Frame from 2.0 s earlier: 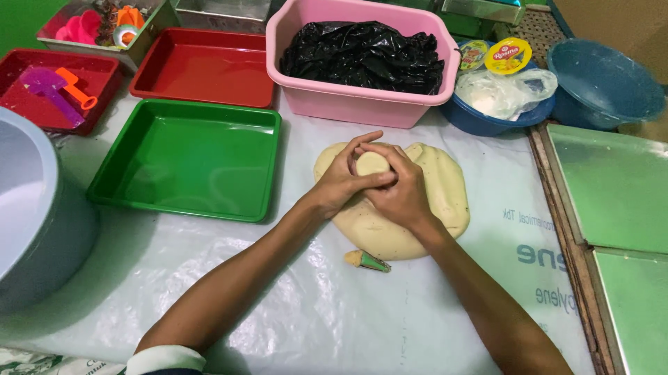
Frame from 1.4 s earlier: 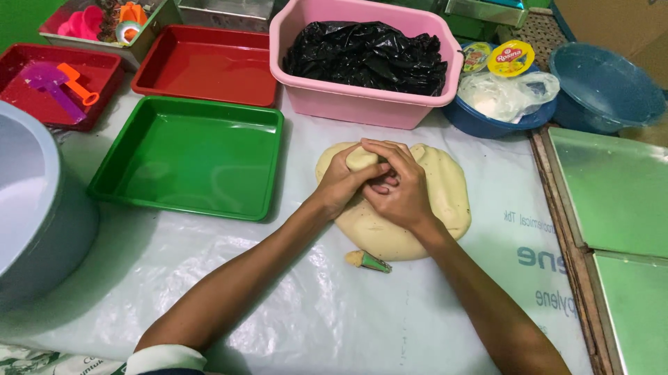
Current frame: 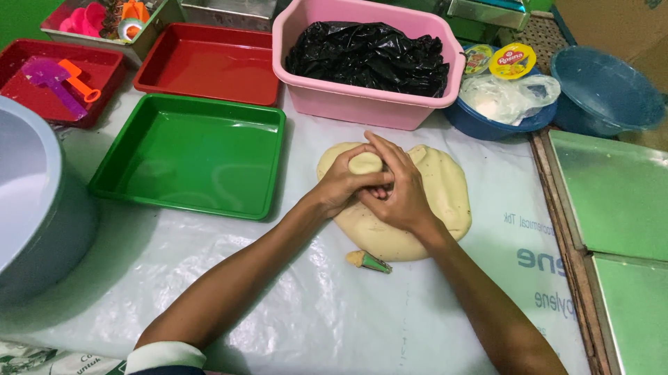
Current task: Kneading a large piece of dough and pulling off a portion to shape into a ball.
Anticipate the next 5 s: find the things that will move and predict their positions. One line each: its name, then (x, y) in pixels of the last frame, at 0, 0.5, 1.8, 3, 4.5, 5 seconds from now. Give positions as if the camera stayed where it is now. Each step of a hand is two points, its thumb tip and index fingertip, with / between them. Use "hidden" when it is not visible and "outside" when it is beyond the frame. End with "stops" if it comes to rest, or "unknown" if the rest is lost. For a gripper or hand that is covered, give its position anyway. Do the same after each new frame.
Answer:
small pale dough ball: (365, 164) (377, 167) (382, 173) (371, 168) (371, 167) (368, 173)
left hand: (391, 178)/(387, 160) (384, 160)/(379, 148) (383, 162)/(379, 134) (397, 189)/(395, 146) (396, 188)/(388, 140) (377, 155)/(381, 139)
right hand: (360, 193)/(365, 135) (363, 179)/(381, 152) (360, 184)/(372, 148) (364, 181)/(365, 158) (367, 181)/(366, 146) (357, 188)/(362, 158)

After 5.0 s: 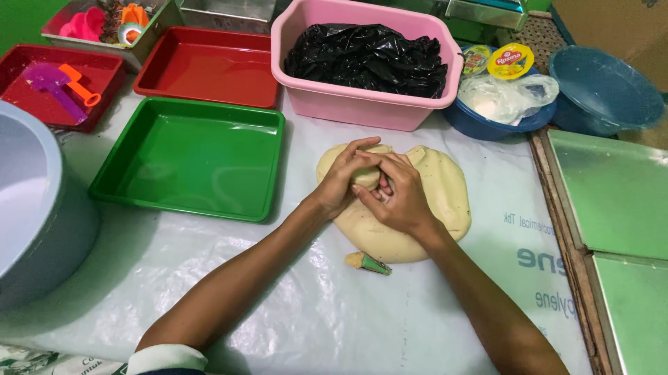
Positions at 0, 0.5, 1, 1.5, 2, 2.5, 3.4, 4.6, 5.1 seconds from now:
small pale dough ball: (366, 174) (371, 167) (382, 172) (384, 176) (389, 175) (374, 171) (364, 167) (377, 177) (381, 178)
left hand: (375, 156)/(379, 139) (387, 163)/(380, 140) (391, 178)/(382, 138) (384, 169)/(376, 138) (388, 187)/(376, 137) (394, 190)/(385, 134) (392, 185)/(386, 140) (385, 166)/(382, 139) (390, 179)/(385, 139)
right hand: (355, 188)/(359, 159) (365, 180)/(372, 139) (365, 180)/(372, 159) (364, 178)/(371, 163) (367, 176)/(375, 164) (370, 183)/(364, 152) (362, 178)/(357, 156) (358, 182)/(363, 164) (359, 186)/(364, 168)

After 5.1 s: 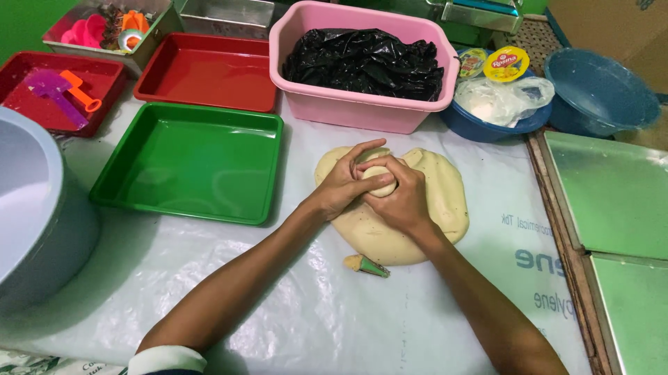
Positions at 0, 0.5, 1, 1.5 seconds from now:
right hand: (357, 188)/(361, 170) (363, 184)/(367, 155) (359, 187)/(365, 159) (361, 184)/(366, 166)

